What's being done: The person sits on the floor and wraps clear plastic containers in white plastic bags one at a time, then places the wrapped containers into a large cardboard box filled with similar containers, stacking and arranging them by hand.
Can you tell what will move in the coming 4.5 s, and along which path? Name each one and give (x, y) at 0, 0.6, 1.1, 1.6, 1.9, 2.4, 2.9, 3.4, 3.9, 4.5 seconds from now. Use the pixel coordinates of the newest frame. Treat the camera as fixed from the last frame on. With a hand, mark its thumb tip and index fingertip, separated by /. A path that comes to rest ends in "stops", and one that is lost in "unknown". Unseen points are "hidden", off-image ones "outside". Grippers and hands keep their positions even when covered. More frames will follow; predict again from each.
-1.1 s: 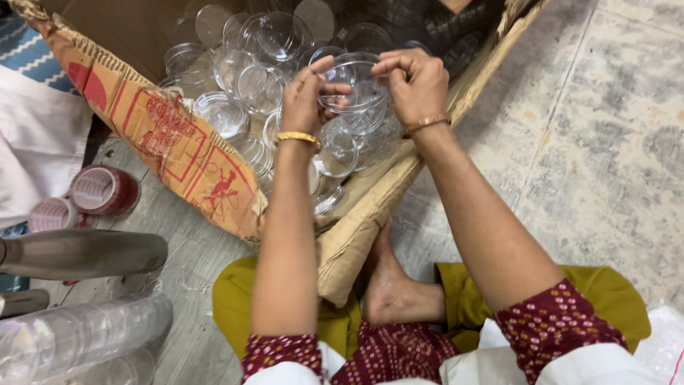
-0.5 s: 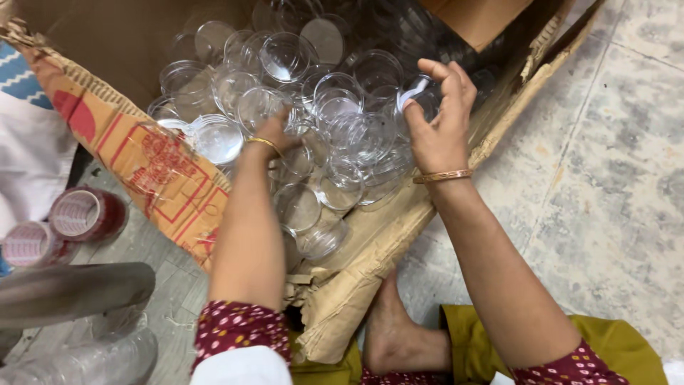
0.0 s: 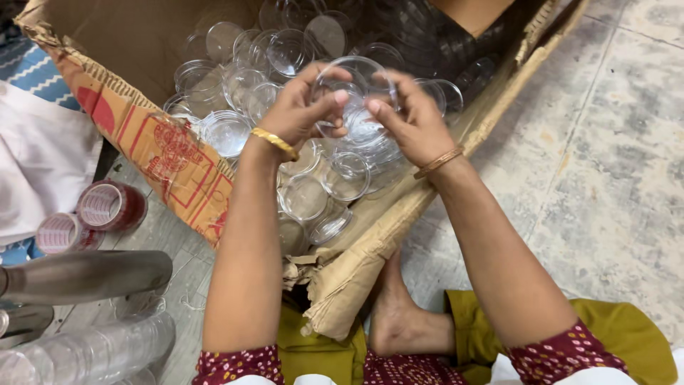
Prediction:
clear round plastic lids, small stack: (355, 94) (359, 110) (361, 103) (415, 98) (411, 99) (410, 85) (396, 83) (381, 94) (391, 88) (391, 84)
clear round plastic lid: hidden hidden hidden hidden (326, 90) (330, 90) (337, 132) (345, 131) (319, 105) (322, 99)
left hand: (340, 100)/(341, 84) (333, 116)/(347, 68) (328, 127)/(327, 96) (338, 80)/(320, 56) (362, 122)/(339, 109) (344, 115)/(322, 98) (333, 149)/(317, 145) (337, 143)/(317, 138) (315, 128)/(300, 127) (313, 123)/(315, 130)
right hand: (377, 105)/(386, 73) (387, 116)/(379, 90) (380, 109)/(383, 100) (409, 89)/(412, 77) (406, 94)/(408, 80) (414, 85)/(419, 73) (399, 84)/(404, 72) (387, 95)/(394, 84) (397, 89)/(398, 77) (401, 88)/(398, 73)

